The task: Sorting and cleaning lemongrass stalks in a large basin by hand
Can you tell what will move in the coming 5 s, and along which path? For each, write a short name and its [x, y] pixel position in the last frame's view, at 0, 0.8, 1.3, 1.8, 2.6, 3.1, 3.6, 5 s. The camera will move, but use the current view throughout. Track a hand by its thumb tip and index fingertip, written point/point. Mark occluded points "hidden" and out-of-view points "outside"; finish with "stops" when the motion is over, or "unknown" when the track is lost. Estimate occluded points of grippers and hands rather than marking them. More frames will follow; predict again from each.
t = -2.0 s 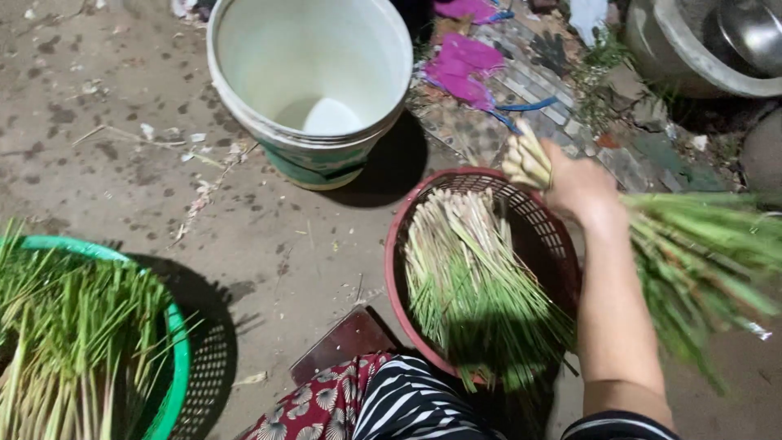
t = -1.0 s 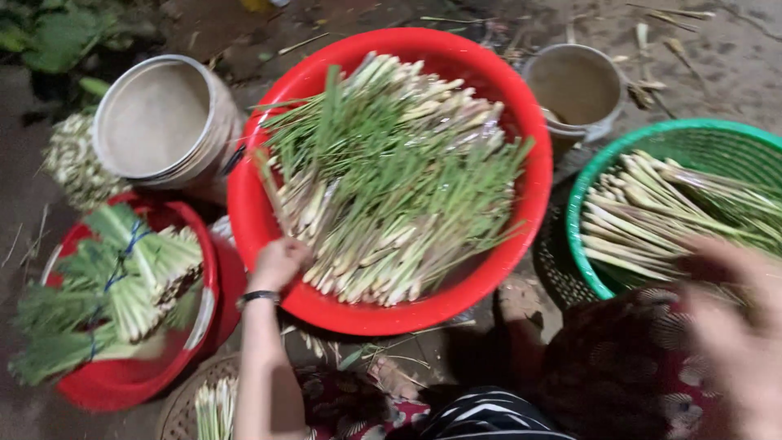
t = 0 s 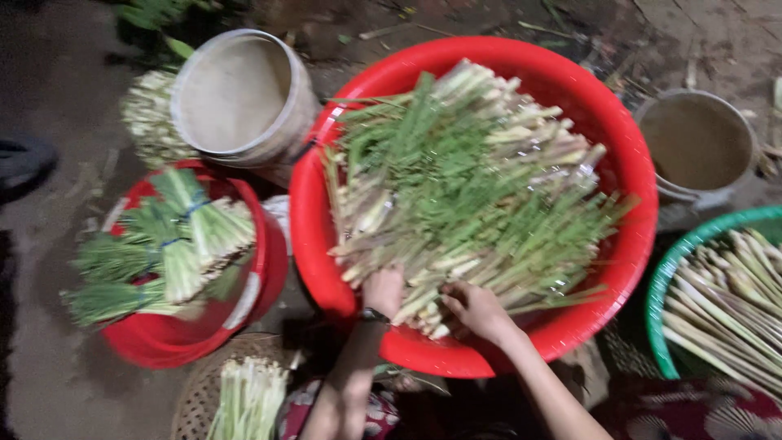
single lemongrass stalk: hidden [385, 207] [440, 241] [439, 231] [609, 249] [517, 286] hidden hidden
large bunch of lemongrass stalks: hidden hidden hidden hidden hidden [515, 273] [499, 284] [508, 267]
left hand: [403, 291]/[395, 272] [353, 302]/[362, 294] [412, 287]/[417, 268] [417, 306]/[420, 302] [382, 309]/[381, 284] [437, 258]/[439, 235] [435, 328]/[409, 287] [436, 291]/[422, 289]
right hand: [444, 300]/[444, 294] [431, 314]/[421, 304] [424, 296]/[419, 285] [421, 301]/[428, 293] [542, 282]/[545, 280] [484, 321]/[485, 323] [452, 309]/[442, 315] [456, 296]/[444, 299]

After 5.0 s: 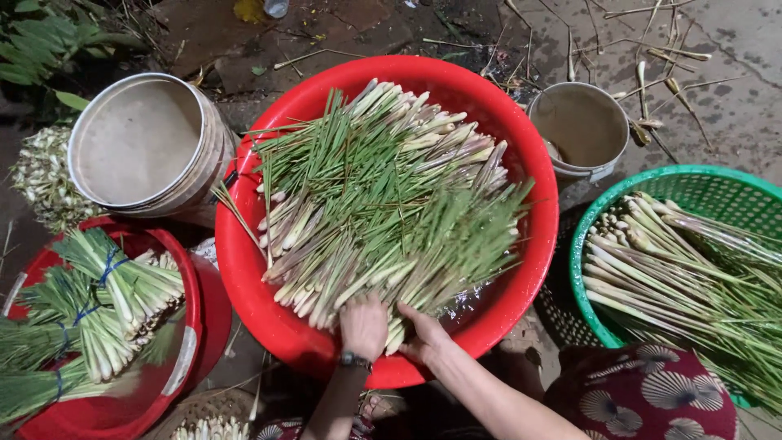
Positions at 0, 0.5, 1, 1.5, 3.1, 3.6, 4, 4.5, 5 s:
large bunch of lemongrass stalks: [440, 263] [431, 268] [418, 267] [416, 263] [271, 208] [259, 249] [217, 247] [364, 287] [370, 300]
left hand: [382, 302]/[369, 303] [389, 296]/[364, 295] [380, 277]/[356, 284] [366, 310]/[360, 287] [307, 269]/[291, 258] [276, 249]/[243, 241] [245, 229]/[204, 218] [330, 315]/[348, 300] [382, 311]/[366, 262]
right hand: [398, 302]/[390, 308] [396, 274]/[392, 294] [391, 263]/[370, 288] [381, 291]/[376, 294] [282, 226]/[241, 242] [272, 311]/[251, 192] [330, 243]/[328, 259] [357, 237]/[334, 225] [349, 262]/[353, 198]

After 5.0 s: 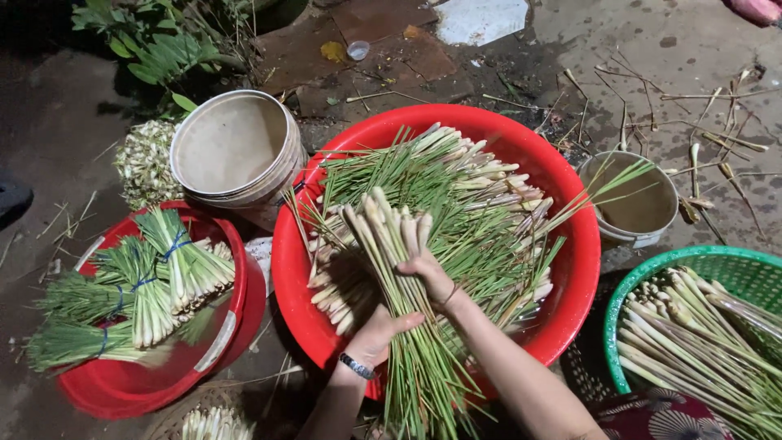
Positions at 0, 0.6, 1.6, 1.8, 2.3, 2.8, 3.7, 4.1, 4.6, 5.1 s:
large bunch of lemongrass stalks: [409, 306] [401, 317] [412, 316] [410, 313] [421, 312] [418, 312] [421, 295] [431, 298] [418, 302] [416, 305]
small bunch of lemongrass stalks: hidden hidden hidden hidden hidden [590, 165] [524, 200] [469, 276] [487, 267] [484, 266]
left hand: [420, 318]/[408, 271] [411, 335]/[426, 297] [413, 323]/[450, 314] [409, 325]/[434, 278] [436, 325]/[443, 300] [437, 323]/[443, 300] [438, 303]/[428, 285] [448, 312]/[441, 275] [434, 307]/[425, 273] [430, 302]/[407, 268]
right hand: [399, 265]/[409, 211] [425, 207]/[422, 215] [452, 276]/[451, 282] [516, 237]/[504, 242] [461, 213]/[467, 191] [626, 101]/[603, 102] [488, 175]/[507, 167] [440, 244]/[445, 247] [437, 230]/[454, 210] [452, 222]/[468, 229]

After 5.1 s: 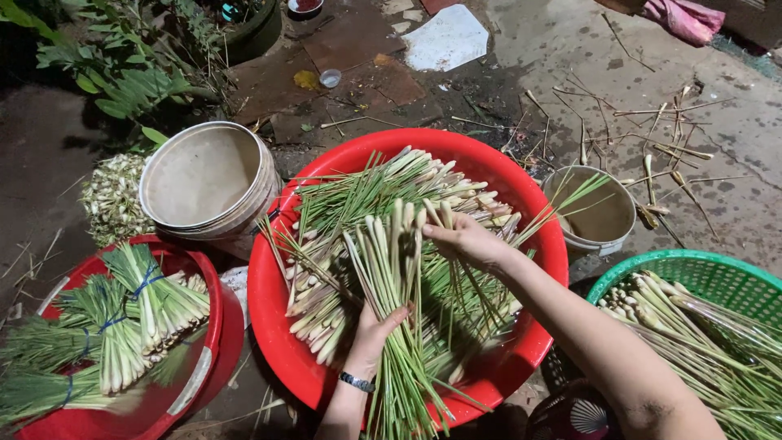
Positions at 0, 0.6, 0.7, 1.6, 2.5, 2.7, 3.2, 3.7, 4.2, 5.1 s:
large bunch of lemongrass stalks: [395, 318] [392, 312] [385, 312] [382, 330] [388, 326] [396, 317] [413, 323] [406, 319] [402, 321] [391, 320]
small bunch of lemongrass stalks: [458, 275] [496, 209] [533, 195] [481, 259] [728, 156] [514, 241] [452, 298] [433, 270] [504, 183] [458, 271]
left hand: [408, 314]/[385, 281] [409, 316]/[395, 282] [399, 311]/[387, 279] [399, 340]/[397, 303] [402, 337]/[396, 297] [413, 325]/[399, 287] [430, 341]/[425, 302] [411, 326]/[378, 273] [419, 324]/[396, 272] [402, 330]/[402, 286]
right hand: [425, 233]/[440, 240] [480, 168]/[473, 175] [513, 157]/[505, 157] [445, 264]/[460, 268] [665, 87]/[635, 109] [473, 226]/[490, 220] [423, 272]/[424, 276] [388, 255]/[404, 240] [500, 135]/[482, 144] [423, 227]/[409, 214]

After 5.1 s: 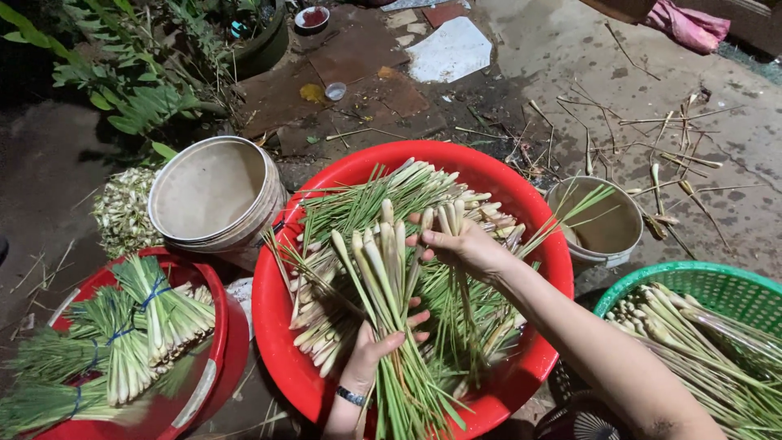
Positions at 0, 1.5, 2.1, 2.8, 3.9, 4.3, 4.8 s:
small bunch of lemongrass stalks: [461, 281] [477, 258] [467, 263] [472, 282] [543, 172] [463, 268] [463, 247]
left hand: [402, 338]/[404, 294] [404, 342]/[410, 315] [399, 347]/[407, 318] [386, 352]/[416, 323] [400, 355]/[415, 321] [405, 330]/[399, 317] [402, 341]/[404, 308]
right hand: [426, 236]/[413, 222] [426, 233]/[431, 214] [435, 244]/[434, 249] [427, 250]/[438, 255] [556, 121]/[543, 119] [434, 248]/[436, 234] [443, 202]/[441, 213]

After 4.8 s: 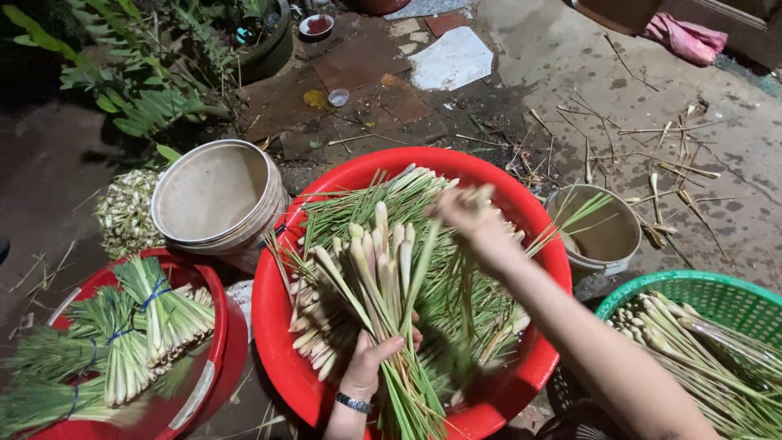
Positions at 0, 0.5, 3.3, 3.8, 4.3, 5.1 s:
large bunch of lemongrass stalks: [393, 336] [383, 330] hidden [479, 312] [429, 189] [345, 219]
small bunch of lemongrass stalks: [464, 251] [477, 279] outside hidden hidden hidden
left hand: [401, 344]/[404, 311] [385, 339]/[394, 296] unknown
right hand: [446, 206]/[444, 216] [430, 237]/[463, 209] outside [493, 329]/[467, 296] [396, 213]/[429, 173] [444, 232]/[402, 279]

